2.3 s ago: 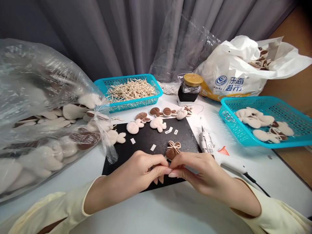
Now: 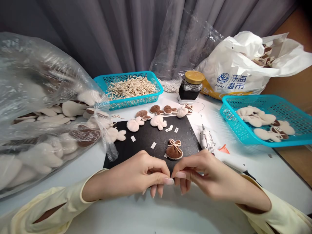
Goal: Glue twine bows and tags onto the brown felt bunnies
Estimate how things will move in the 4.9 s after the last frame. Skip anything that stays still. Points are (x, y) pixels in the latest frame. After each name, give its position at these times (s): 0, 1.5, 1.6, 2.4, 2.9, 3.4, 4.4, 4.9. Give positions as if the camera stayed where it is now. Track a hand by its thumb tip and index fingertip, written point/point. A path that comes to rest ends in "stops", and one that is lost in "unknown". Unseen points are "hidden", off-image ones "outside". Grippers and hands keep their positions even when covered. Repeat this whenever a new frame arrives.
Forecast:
left hand: (172, 181)/(169, 194) (168, 167)/(171, 177) (169, 169)/(171, 180) (168, 170)/(170, 180) (167, 168)/(172, 177) (174, 179)/(169, 193) (170, 172)/(172, 187) (169, 173)/(170, 187)
right hand: (179, 175)/(176, 189) (179, 168)/(180, 175) (180, 169)/(182, 177) (177, 172)/(178, 175) (179, 163)/(175, 169) (173, 177)/(177, 183) (176, 177)/(180, 176) (177, 175)/(179, 178)

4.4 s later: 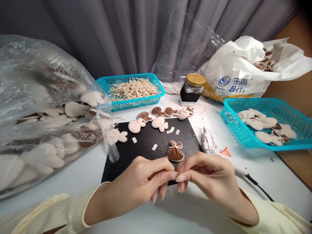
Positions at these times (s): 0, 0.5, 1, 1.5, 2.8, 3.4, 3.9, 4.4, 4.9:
left hand: (172, 174)/(174, 189) (172, 175)/(173, 189) (172, 168)/(173, 180) (173, 174)/(174, 192) (181, 174)/(171, 187) (183, 175)/(173, 195) (179, 173)/(172, 192) (176, 178)/(173, 199) (171, 174)/(165, 193)
right hand: (179, 179)/(183, 178) (180, 177)/(181, 181) (183, 163)/(178, 168) (176, 178)/(184, 178) (181, 182)/(169, 175) (190, 176)/(180, 183) (185, 176)/(179, 176) (184, 179)/(187, 184) (178, 176)/(180, 180)

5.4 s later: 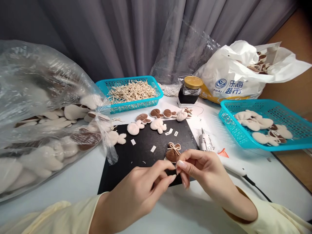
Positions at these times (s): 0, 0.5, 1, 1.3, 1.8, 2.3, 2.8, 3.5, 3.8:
left hand: (167, 178)/(176, 176) (163, 171)/(168, 178) (177, 177)/(171, 196) (176, 178)/(170, 195) (172, 179)/(173, 195) (171, 179)/(173, 193) (167, 172)/(175, 178) (159, 163)/(166, 173) (174, 154)/(166, 157)
right hand: (177, 161)/(180, 173) (175, 176)/(170, 170) (184, 177)/(171, 175) (184, 178)/(180, 181) (180, 182)/(184, 185) (180, 182)/(182, 185) (188, 169)/(189, 174) (235, 164)/(230, 170) (242, 168)/(235, 154)

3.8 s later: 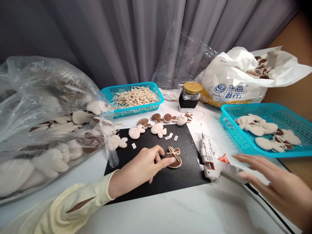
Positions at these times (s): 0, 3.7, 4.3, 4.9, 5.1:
brown felt bunny with twine bow: (174, 157) (161, 151) (161, 162) (160, 166) (161, 165)
white hot glue gun: (213, 164) (233, 186) (212, 159) (203, 165) (203, 165)
left hand: (173, 158)/(166, 162) (161, 159)/(168, 162) (163, 166)/(171, 168) (162, 171)/(170, 174) (163, 171)/(171, 175)
right hand: (243, 175)/(237, 161) (223, 201)/(215, 184) (232, 165)/(217, 152) (181, 139)/(176, 137) (180, 139)/(177, 140)

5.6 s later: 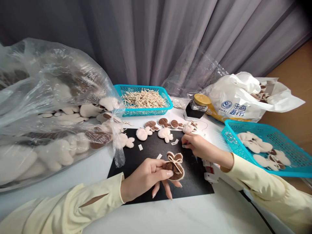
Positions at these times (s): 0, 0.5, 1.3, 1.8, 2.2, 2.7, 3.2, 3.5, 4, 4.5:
brown felt bunny with twine bow: (174, 166) (173, 165) (172, 158) (172, 158) (172, 158) (172, 157) (173, 157) (173, 158) (176, 166) (175, 164)
small white tag: (184, 146) (184, 152) (186, 169) (181, 165) (178, 164) (178, 164) (178, 163) (179, 165) (183, 174) (181, 171)
left hand: (174, 173)/(181, 177) (174, 170)/(180, 174) (174, 163)/(178, 160) (175, 163)/(178, 158) (175, 164)/(178, 158) (175, 164)/(178, 157) (179, 165)/(180, 160) (179, 165)/(180, 162) (183, 174)/(183, 172) (181, 171)/(183, 169)
right hand: (190, 146)/(184, 147) (197, 148)/(186, 150) (188, 163)/(192, 170) (188, 166)/(187, 168) (185, 166)/(185, 170) (183, 164)/(185, 169) (183, 164)/(184, 168) (189, 161)/(192, 162) (188, 167)/(186, 165) (186, 177)/(186, 164)

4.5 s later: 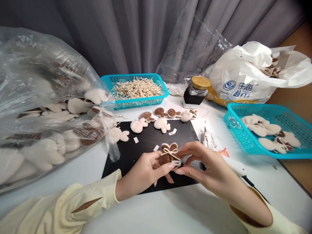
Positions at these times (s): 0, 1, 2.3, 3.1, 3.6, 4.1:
left hand: (176, 163)/(178, 160) (175, 164)/(181, 163) (174, 163)/(175, 162) (174, 161)/(175, 164) (172, 163)/(175, 162) (173, 164)/(176, 167)
right hand: (180, 170)/(181, 156) (180, 165)/(180, 154) (180, 163)/(177, 150) (179, 163)/(178, 147) (181, 167)/(178, 146) (180, 169)/(177, 148)

